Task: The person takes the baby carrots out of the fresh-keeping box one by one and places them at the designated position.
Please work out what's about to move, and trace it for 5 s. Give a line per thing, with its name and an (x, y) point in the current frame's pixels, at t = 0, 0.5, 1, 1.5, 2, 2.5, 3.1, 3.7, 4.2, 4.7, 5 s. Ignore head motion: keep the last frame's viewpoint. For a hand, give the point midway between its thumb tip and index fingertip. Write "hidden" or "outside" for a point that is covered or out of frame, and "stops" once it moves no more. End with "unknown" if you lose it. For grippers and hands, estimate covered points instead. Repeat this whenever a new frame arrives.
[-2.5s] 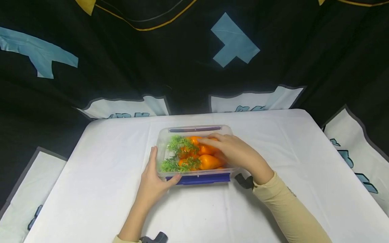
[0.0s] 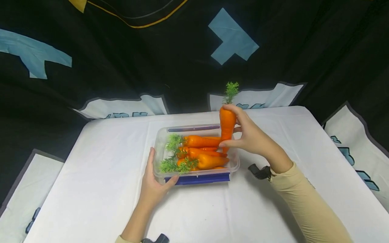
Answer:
orange toy carrot with green top: (227, 124) (249, 121) (248, 129) (245, 132) (244, 132) (243, 132) (242, 135) (243, 132) stops
right hand: (217, 125) (239, 120) (238, 127) (236, 130) (234, 129) (233, 129) (232, 132) (234, 127) (212, 148) (204, 163) (202, 163)

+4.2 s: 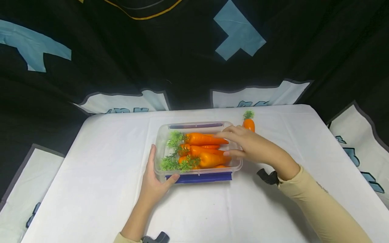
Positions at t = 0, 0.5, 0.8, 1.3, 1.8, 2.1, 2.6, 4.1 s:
light orange toy carrot with green top: (213, 160) (213, 160) (210, 162) (209, 158) (209, 152) (211, 143) (216, 138) (266, 128)
right hand: (215, 147) (206, 161) (205, 162) (202, 161) (201, 156) (204, 144) (207, 135) (256, 124)

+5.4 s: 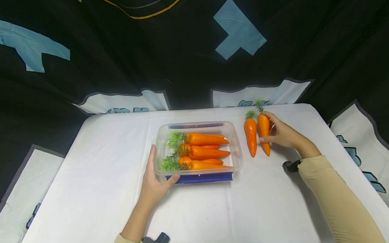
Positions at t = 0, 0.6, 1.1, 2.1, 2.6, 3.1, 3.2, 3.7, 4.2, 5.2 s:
orange toy carrot with green top: (205, 139) (205, 139) (205, 139) (205, 139) (198, 138) (198, 138) (199, 137) (200, 134) (205, 127) (255, 121)
right hand: (254, 126) (253, 125) (253, 124) (199, 140) (194, 145) (193, 143) (193, 142) (192, 137) (196, 129) (246, 116)

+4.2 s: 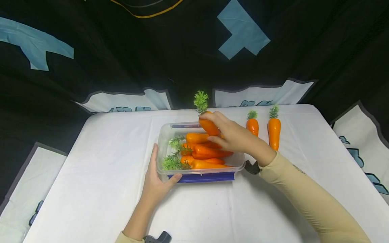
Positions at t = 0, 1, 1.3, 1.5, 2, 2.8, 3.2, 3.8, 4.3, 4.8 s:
orange toy carrot with green top: (210, 126) (260, 121) (269, 125) (270, 130) (267, 132) (266, 131) stops
right hand: (199, 128) (249, 116) (258, 122) (259, 125) (257, 127) (255, 127) (253, 128) (252, 128) (251, 120) (216, 137)

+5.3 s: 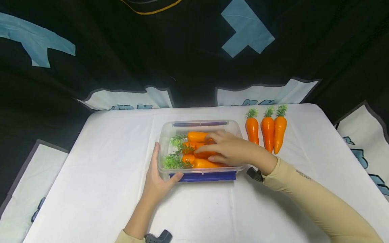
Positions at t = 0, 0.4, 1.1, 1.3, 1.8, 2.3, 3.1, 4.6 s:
dark orange toy carrot with green top: (205, 153) (205, 152) (206, 150) (207, 147) (210, 142) (215, 139) (253, 125) (300, 133)
right hand: (197, 156) (196, 157) (199, 152) (201, 148) (203, 145) (201, 139) (243, 122) (287, 129)

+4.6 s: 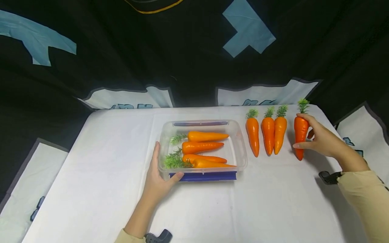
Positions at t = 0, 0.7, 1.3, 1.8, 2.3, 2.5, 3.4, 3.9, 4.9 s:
dark orange toy carrot with green top: (300, 134) (294, 135) stops
right hand: (288, 130) (282, 128) (284, 129) (276, 122) (230, 139) (215, 150) (196, 162) (193, 162) (194, 169)

